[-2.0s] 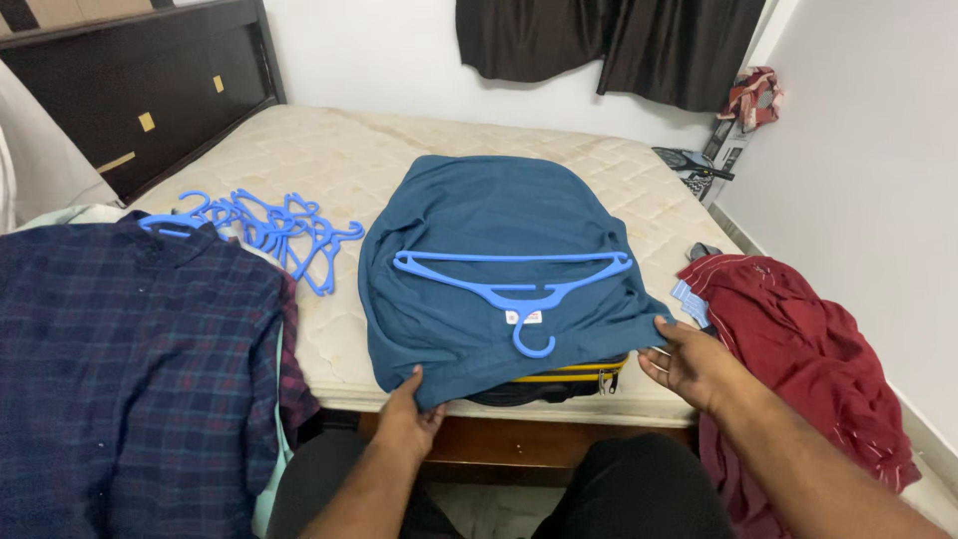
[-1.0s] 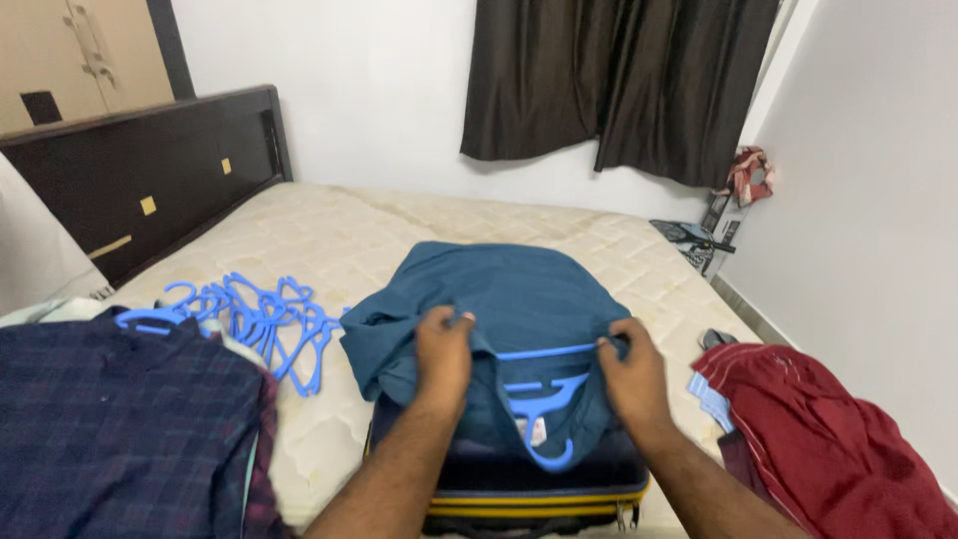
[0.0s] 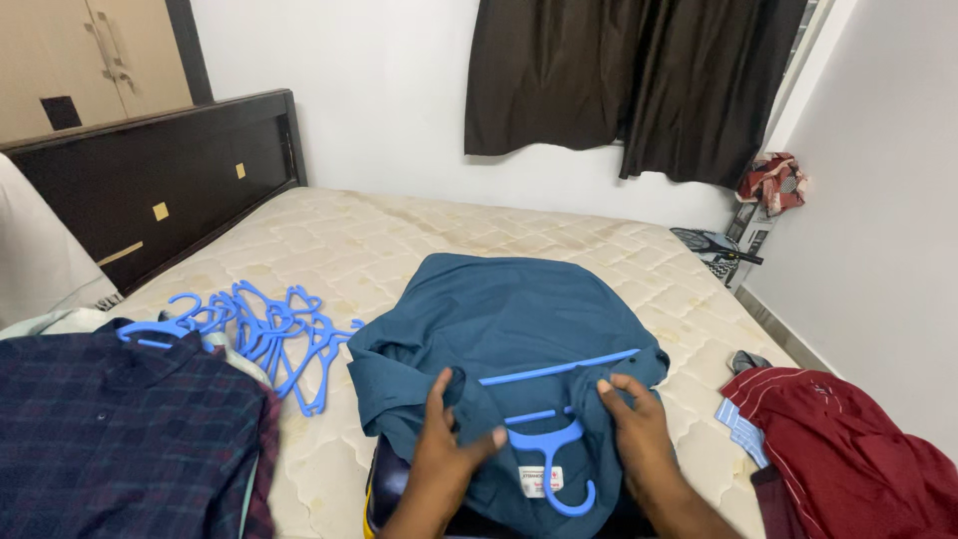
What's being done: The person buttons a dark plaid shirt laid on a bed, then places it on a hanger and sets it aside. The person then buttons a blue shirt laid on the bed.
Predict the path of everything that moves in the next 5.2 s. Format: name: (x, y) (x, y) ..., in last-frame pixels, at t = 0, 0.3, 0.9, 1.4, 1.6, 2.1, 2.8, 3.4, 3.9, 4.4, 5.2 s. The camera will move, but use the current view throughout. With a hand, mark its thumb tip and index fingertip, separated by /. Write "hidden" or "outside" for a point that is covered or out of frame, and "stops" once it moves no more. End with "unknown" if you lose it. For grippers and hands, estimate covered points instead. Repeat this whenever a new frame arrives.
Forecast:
left hand: (497, 437)/(452, 372) (431, 497)/(441, 432) (386, 486)/(396, 462) (397, 448)/(398, 424) (443, 404)/(429, 390) (503, 415)/(524, 395) (530, 405)/(525, 388) (521, 393)/(518, 392) (536, 412)/(537, 406) stops
right hand: (604, 387)/(598, 383) (684, 421)/(685, 396) (693, 486)/(702, 478) (681, 468)/(674, 435) (638, 439)/(637, 410) (559, 414)/(546, 398) (544, 408)/(542, 381) (540, 426)/(530, 417) (549, 418)/(553, 403) (546, 415)/(548, 403) (544, 415)/(546, 396)

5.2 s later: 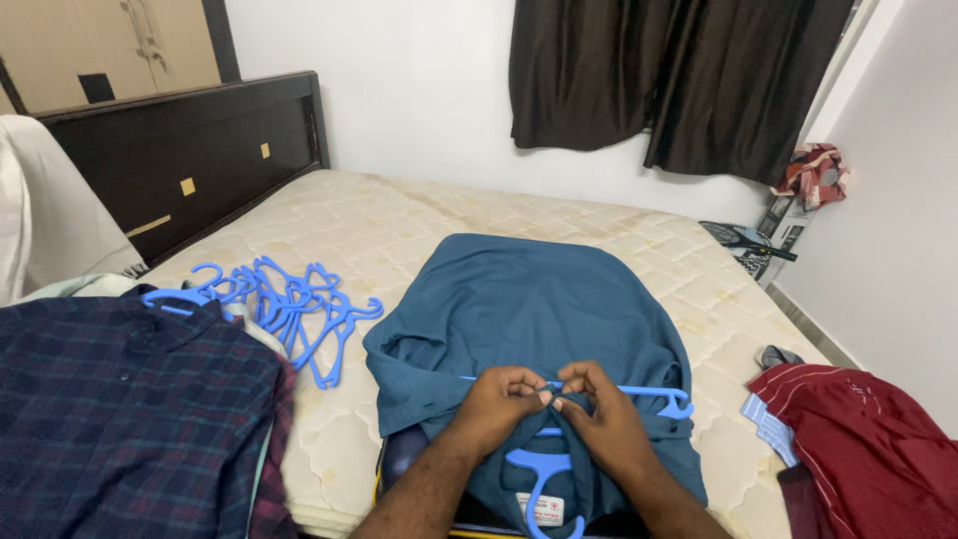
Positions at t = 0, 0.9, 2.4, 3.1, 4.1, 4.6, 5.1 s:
left hand: (548, 399)/(548, 396) (544, 401)/(538, 392) (370, 402)/(379, 416) (355, 375)/(358, 385) (358, 330)/(360, 319) (359, 308)/(356, 297) (339, 280)/(342, 272)
right hand: (554, 402)/(557, 383) (550, 408)/(560, 405) (704, 413)/(685, 416) (719, 438)/(713, 435) (720, 357)/(709, 339) (742, 306)/(742, 290) (759, 294)/(756, 280)

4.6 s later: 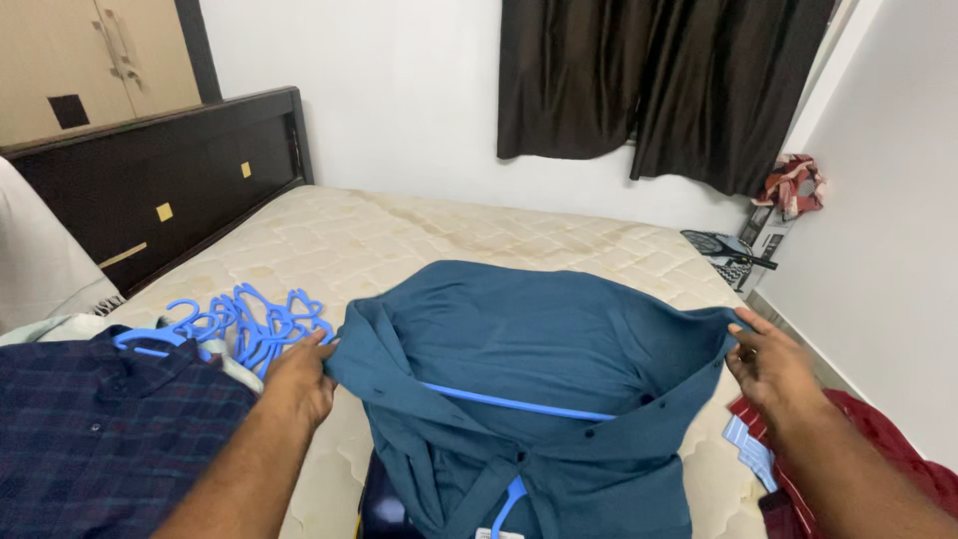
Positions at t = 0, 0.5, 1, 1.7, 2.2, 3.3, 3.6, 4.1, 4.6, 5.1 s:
teal blue button-up shirt: (531, 383) (525, 383) (506, 382) (512, 342) (503, 353) (503, 383) (506, 386) (501, 389) (502, 381) (505, 372)
left hand: (332, 342)/(329, 329) (310, 314)/(313, 304) (288, 316)/(290, 307) (518, 324)/(518, 297) (515, 427)/(499, 394) (514, 440)/(487, 419) (513, 445)/(490, 446) (496, 426)/(483, 429) (492, 393)/(485, 401) (503, 378)/(498, 385)
right hand: (735, 329)/(734, 311) (752, 319)/(749, 303) (737, 331)/(730, 326) (528, 311)/(517, 276) (520, 374)/(540, 369) (521, 440)/(524, 424) (523, 455)/(520, 435) (527, 443)/(530, 439) (518, 404)/(520, 404) (521, 390)/(523, 390)

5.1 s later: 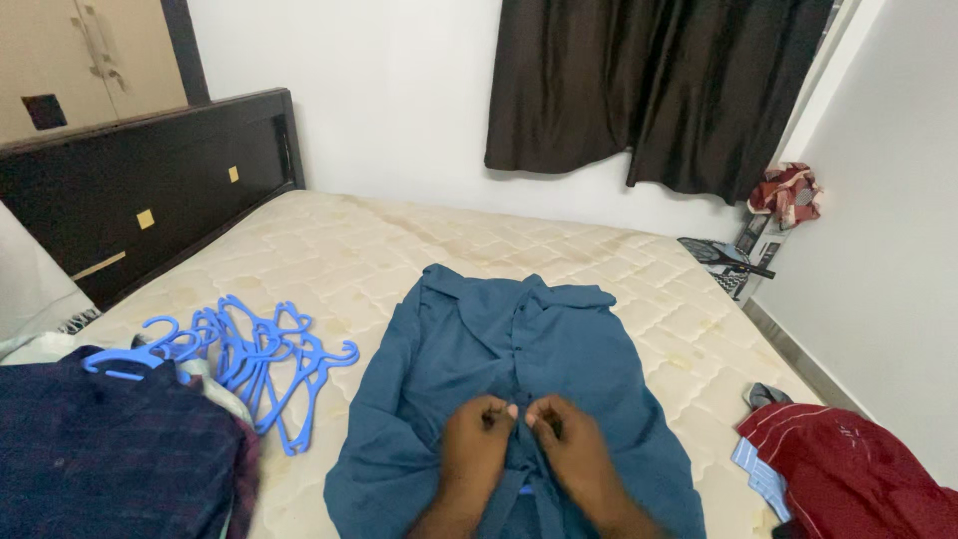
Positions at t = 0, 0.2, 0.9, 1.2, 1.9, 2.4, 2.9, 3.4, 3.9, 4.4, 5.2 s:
left hand: (513, 404)/(507, 411) (508, 417)/(506, 423) (513, 423)/(509, 425) (520, 423)/(513, 426) (513, 433)/(509, 437) (520, 439)/(517, 443) (520, 440)/(518, 439) (525, 449)/(517, 448) (519, 446)/(519, 444) (519, 446)/(518, 443) (528, 448)/(522, 447)
right hand: (532, 416)/(534, 416) (528, 429)/(529, 428) (530, 430)/(530, 431) (538, 427)/(534, 429) (540, 434)/(537, 432) (537, 444)/(536, 434) (532, 447)/(532, 440) (538, 448)/(533, 436) (534, 449)/(534, 441) stops

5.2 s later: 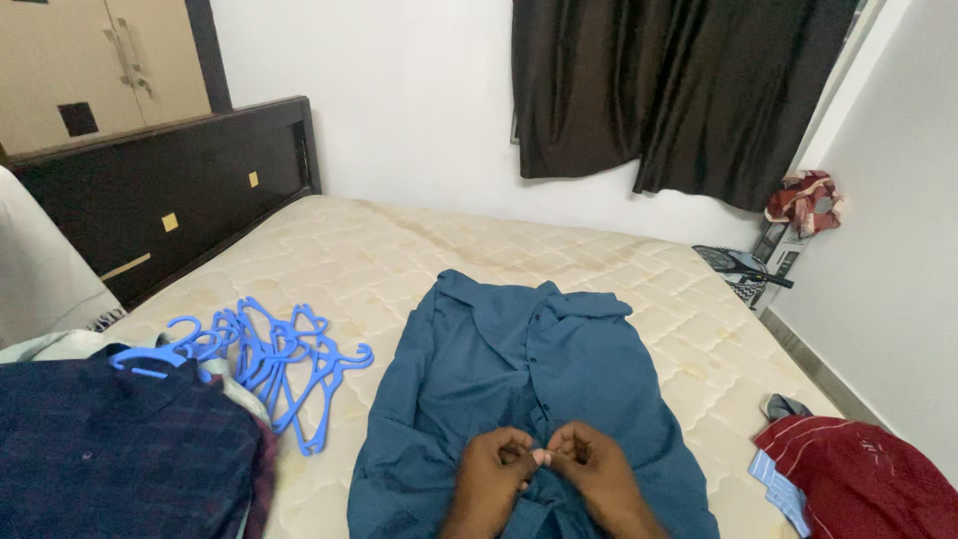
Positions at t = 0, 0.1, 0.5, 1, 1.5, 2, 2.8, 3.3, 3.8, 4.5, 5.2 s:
right hand: (544, 456)/(550, 454) (544, 456)/(547, 454) (549, 456)/(548, 450) (546, 461)/(548, 458) (546, 461)/(549, 455) (542, 462)/(550, 434) (543, 466)/(561, 457) (540, 464)/(553, 453) (540, 472)/(547, 455) (541, 468)/(554, 456) (563, 432)/(569, 428)

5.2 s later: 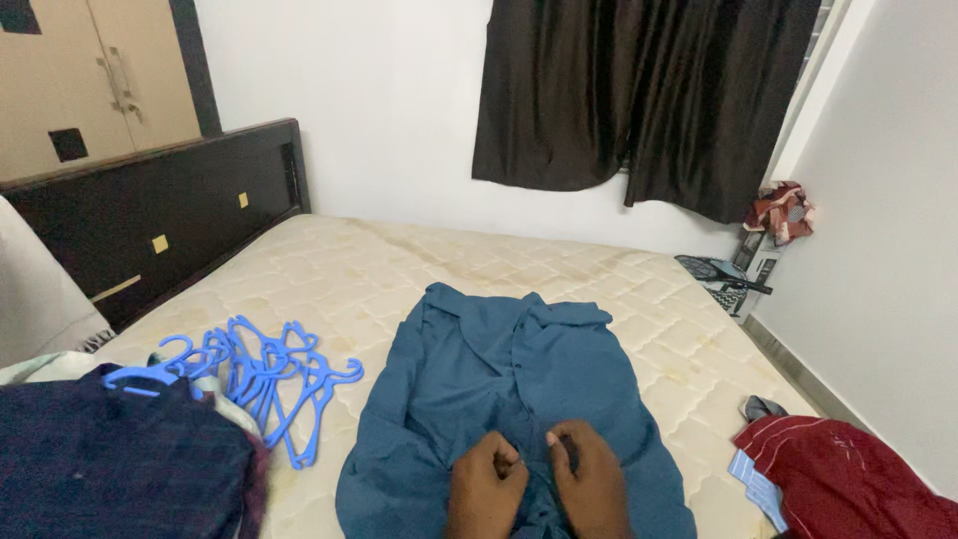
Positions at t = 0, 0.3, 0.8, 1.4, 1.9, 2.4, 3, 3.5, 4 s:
left hand: (519, 465)/(510, 465) (524, 483)/(513, 460) (518, 498)/(512, 482) (529, 445)/(512, 440) (513, 451)/(511, 450) (512, 454)/(505, 444) (515, 456)/(508, 445) (515, 457)/(507, 442) (521, 462)/(513, 448)
right hand: (550, 438)/(557, 435) (547, 444)/(552, 434) (545, 476)/(541, 463) (546, 462)/(549, 447) (535, 444)/(535, 435) (527, 457)/(526, 450) stops

